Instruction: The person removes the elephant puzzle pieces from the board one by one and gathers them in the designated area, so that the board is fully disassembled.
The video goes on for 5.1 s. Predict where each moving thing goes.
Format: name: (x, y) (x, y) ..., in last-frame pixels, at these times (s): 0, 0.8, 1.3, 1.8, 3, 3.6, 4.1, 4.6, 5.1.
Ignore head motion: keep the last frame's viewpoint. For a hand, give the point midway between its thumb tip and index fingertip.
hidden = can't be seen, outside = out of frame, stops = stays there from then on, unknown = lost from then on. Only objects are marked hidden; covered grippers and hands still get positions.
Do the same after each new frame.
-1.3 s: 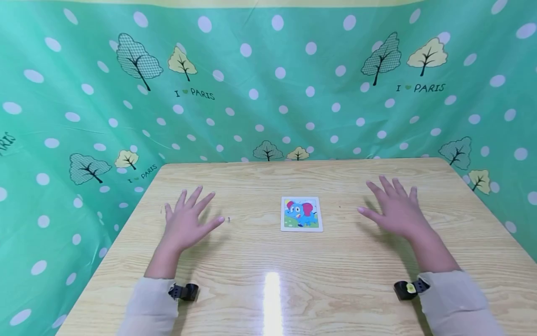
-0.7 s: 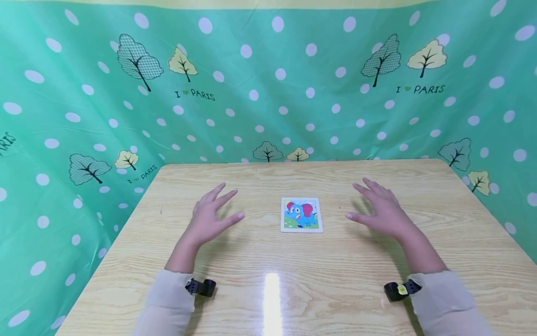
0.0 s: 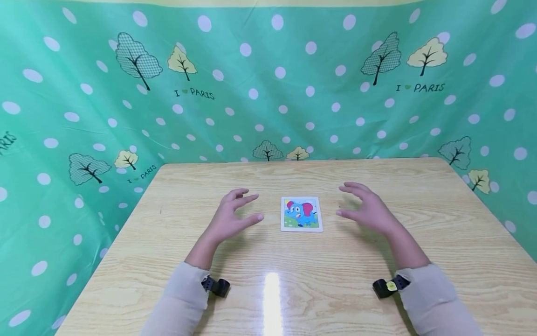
left hand: (256, 207) (277, 210) (290, 209) (299, 208) (303, 212) stops
right hand: (337, 201) (324, 204) (317, 204) stops

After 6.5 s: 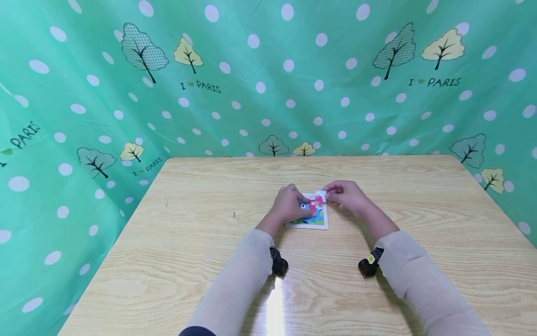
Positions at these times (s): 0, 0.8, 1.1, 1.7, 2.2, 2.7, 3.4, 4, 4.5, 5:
white and pink corner puzzle piece: (321, 197) (340, 185) stops
right hand: (323, 194) (344, 183) (347, 181) (345, 183) (345, 183) (335, 189) (323, 205) stops

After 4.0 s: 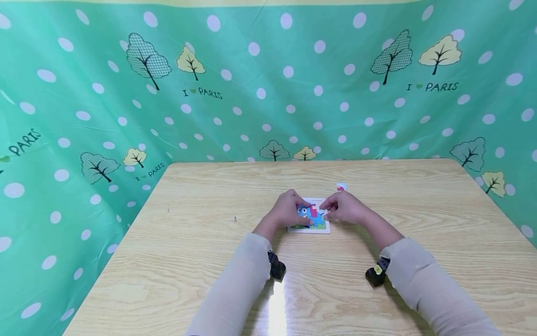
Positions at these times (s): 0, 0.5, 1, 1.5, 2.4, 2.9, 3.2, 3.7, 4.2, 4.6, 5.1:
pink, blue and white puzzle piece: (318, 215) (318, 215) (318, 212) (319, 209) (345, 196) (359, 188) stops
right hand: (321, 215) (322, 213) (322, 211) (325, 207) (349, 196) (363, 186) (365, 182) (361, 186) (360, 185) (358, 187) (349, 189)

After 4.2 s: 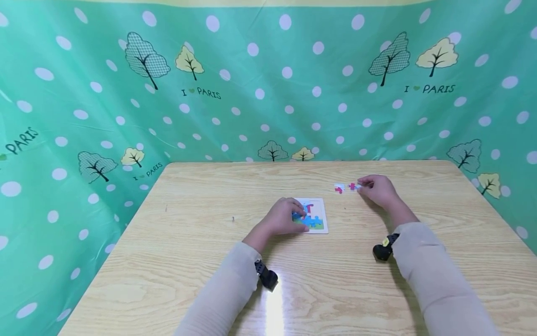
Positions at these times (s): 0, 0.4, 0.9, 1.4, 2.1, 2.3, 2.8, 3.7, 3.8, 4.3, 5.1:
blue and green corner puzzle piece: (319, 224) (319, 224) (319, 224) (319, 224) (319, 224) (319, 224) (319, 224) (318, 223) (318, 222) (321, 219) (334, 208)
right hand: (358, 186) (356, 187) (347, 190) (337, 196) (320, 218) (319, 220) (318, 223) (319, 222) (319, 221) (322, 216) (336, 205)

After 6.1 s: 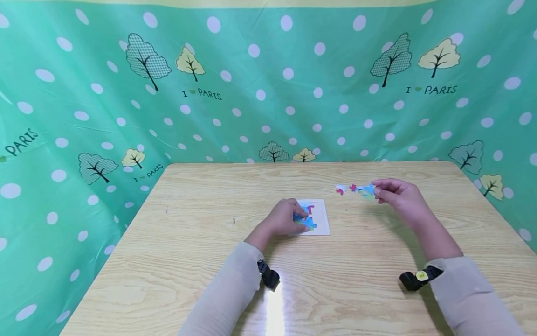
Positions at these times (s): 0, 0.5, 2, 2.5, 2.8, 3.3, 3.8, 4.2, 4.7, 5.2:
blue and green corner puzzle piece: (368, 191) (382, 186) (372, 189) stops
right hand: (373, 188) (384, 183) (375, 187) (376, 189) (378, 188) (369, 187) (359, 188) (349, 194) (326, 203) (313, 209)

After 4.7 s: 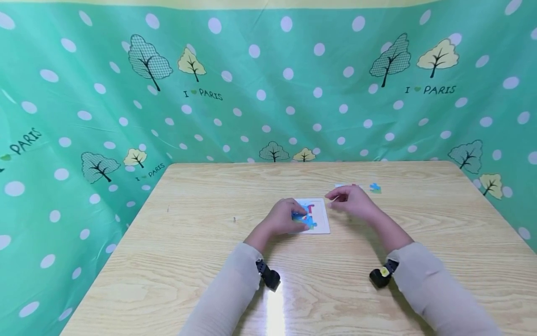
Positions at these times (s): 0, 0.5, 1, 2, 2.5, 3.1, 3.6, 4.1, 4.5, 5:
white and blue edge puzzle piece: (307, 205) (307, 205) (307, 205) (307, 205) (306, 205) (307, 204) (315, 202) (325, 202) (337, 201) (344, 202)
left hand: (306, 222) (303, 219) (298, 211) stops
right hand: (326, 202) (313, 208) (312, 207) (312, 207) (311, 206) (312, 205) (321, 203) (331, 203) (343, 203) (352, 203)

